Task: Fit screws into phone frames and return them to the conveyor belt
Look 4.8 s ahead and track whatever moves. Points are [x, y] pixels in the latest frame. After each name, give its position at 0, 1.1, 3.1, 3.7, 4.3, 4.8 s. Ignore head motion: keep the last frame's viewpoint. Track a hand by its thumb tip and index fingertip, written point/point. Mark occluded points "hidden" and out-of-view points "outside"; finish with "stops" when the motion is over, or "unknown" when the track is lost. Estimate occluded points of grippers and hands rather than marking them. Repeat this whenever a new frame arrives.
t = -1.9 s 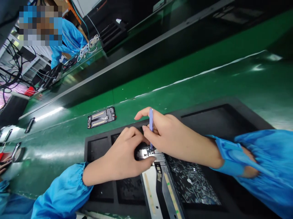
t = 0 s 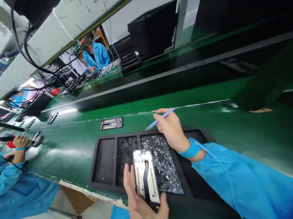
purple tweezers: [160, 119] [173, 135] [169, 165] [167, 127] [173, 167] [172, 166]
open phone frame: [146, 178] [154, 100] stops
open phone frame: [112, 123] [113, 122] [111, 119] [125, 137] [147, 174] [149, 173]
left hand: [156, 192]/[125, 179] [121, 130]/[121, 121] [114, 122]/[108, 116] [126, 140]/[121, 128] [148, 180]/[148, 167] [146, 178]/[148, 166]
right hand: [153, 114]/[158, 112] [161, 135]/[157, 135] [165, 168]/[171, 172] [158, 129]/[162, 130] [166, 161]/[164, 162] [164, 160]/[165, 160]

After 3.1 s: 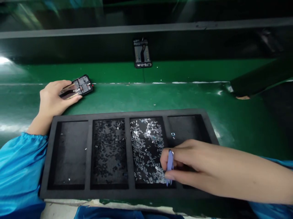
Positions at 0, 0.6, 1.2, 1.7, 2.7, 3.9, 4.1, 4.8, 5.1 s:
purple tweezers: [170, 165] [190, 116] [174, 168] [169, 162] [175, 160] [173, 113] [172, 114] [174, 149] [144, 160]
open phone frame: [76, 89] [103, 122] [135, 175] [136, 170] [136, 169] [133, 166] [133, 166] [132, 167] [129, 169]
left hand: [81, 95]/[71, 83] [108, 133]/[97, 111] [139, 186]/[136, 164] [135, 181]/[135, 161] [135, 182]/[135, 161] [137, 182]/[137, 158] [137, 182]/[137, 158] [136, 191]/[139, 173] [135, 190]/[139, 179]
right hand: [166, 171]/[174, 176] [170, 116]/[176, 119] [162, 156]/[160, 158] [158, 153]/[159, 154] [162, 148]/[158, 149] [162, 113]/[167, 122] [161, 114]/[165, 122] [151, 154]/[147, 153] [137, 164]/[126, 157]

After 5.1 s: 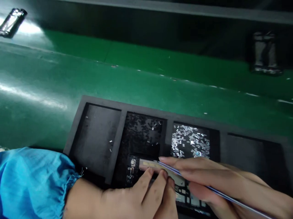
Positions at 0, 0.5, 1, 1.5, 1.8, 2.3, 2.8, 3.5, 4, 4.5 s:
purple tweezers: [211, 188] [257, 190] [278, 166] outside [248, 141] [245, 146] [234, 124] [194, 123] [187, 110] [182, 158]
open phone frame: [165, 184] [173, 189] [169, 185] [170, 187] [177, 192] [174, 187] [169, 180] [167, 169] [168, 170] [177, 178]
left hand: [161, 207]/[167, 194] [168, 206]/[170, 189] [168, 187]/[172, 156] [138, 174]/[166, 156] [163, 185]/[173, 162] [166, 191]/[178, 172] [168, 194]/[172, 171] [164, 180]/[178, 172] [166, 179]/[178, 170] [168, 166]/[169, 161]
right hand: [186, 185]/[176, 171] [216, 179]/[204, 176] unknown

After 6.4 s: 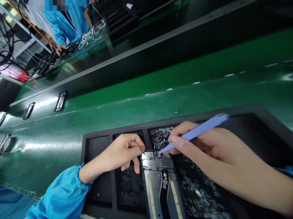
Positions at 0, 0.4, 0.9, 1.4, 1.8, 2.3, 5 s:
purple tweezers: hidden [182, 135] [182, 131] [185, 118] hidden hidden hidden
open phone frame: [161, 189] [175, 202] [182, 218] outside outside outside [144, 12]
left hand: [146, 151]/[143, 152] [146, 149]/[147, 144] [159, 161]/[157, 152] [161, 153]/[153, 154] [158, 165]/[153, 149] outside/[160, 194] outside

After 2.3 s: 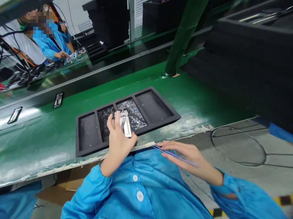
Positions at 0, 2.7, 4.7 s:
purple tweezers: [176, 156] outside [164, 80]
open phone frame: [124, 126] [103, 57] [103, 57]
open phone frame: hidden outside [135, 88]
left hand: [131, 133]/[117, 111] [142, 130]/[137, 135] [80, 95]/[78, 94]
right hand: [165, 154]/[161, 151] outside [153, 79]/[152, 79]

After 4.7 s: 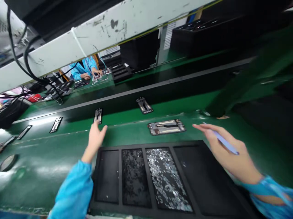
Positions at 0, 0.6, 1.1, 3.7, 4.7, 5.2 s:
purple tweezers: [221, 139] [218, 155] [260, 159] [176, 141] [146, 141] [149, 140]
open phone frame: [98, 116] [98, 116] [140, 177] [147, 171] stops
left hand: [106, 125]/[103, 123] [98, 117]/[94, 116] [141, 192]/[116, 175] [154, 183]/[162, 182] [157, 189]/[161, 180] [157, 184]/[161, 177]
right hand: [202, 133]/[196, 128] [200, 151]/[200, 141] [237, 149]/[217, 145] [164, 146]/[172, 153] [137, 147]/[140, 150] [139, 144]/[140, 145]

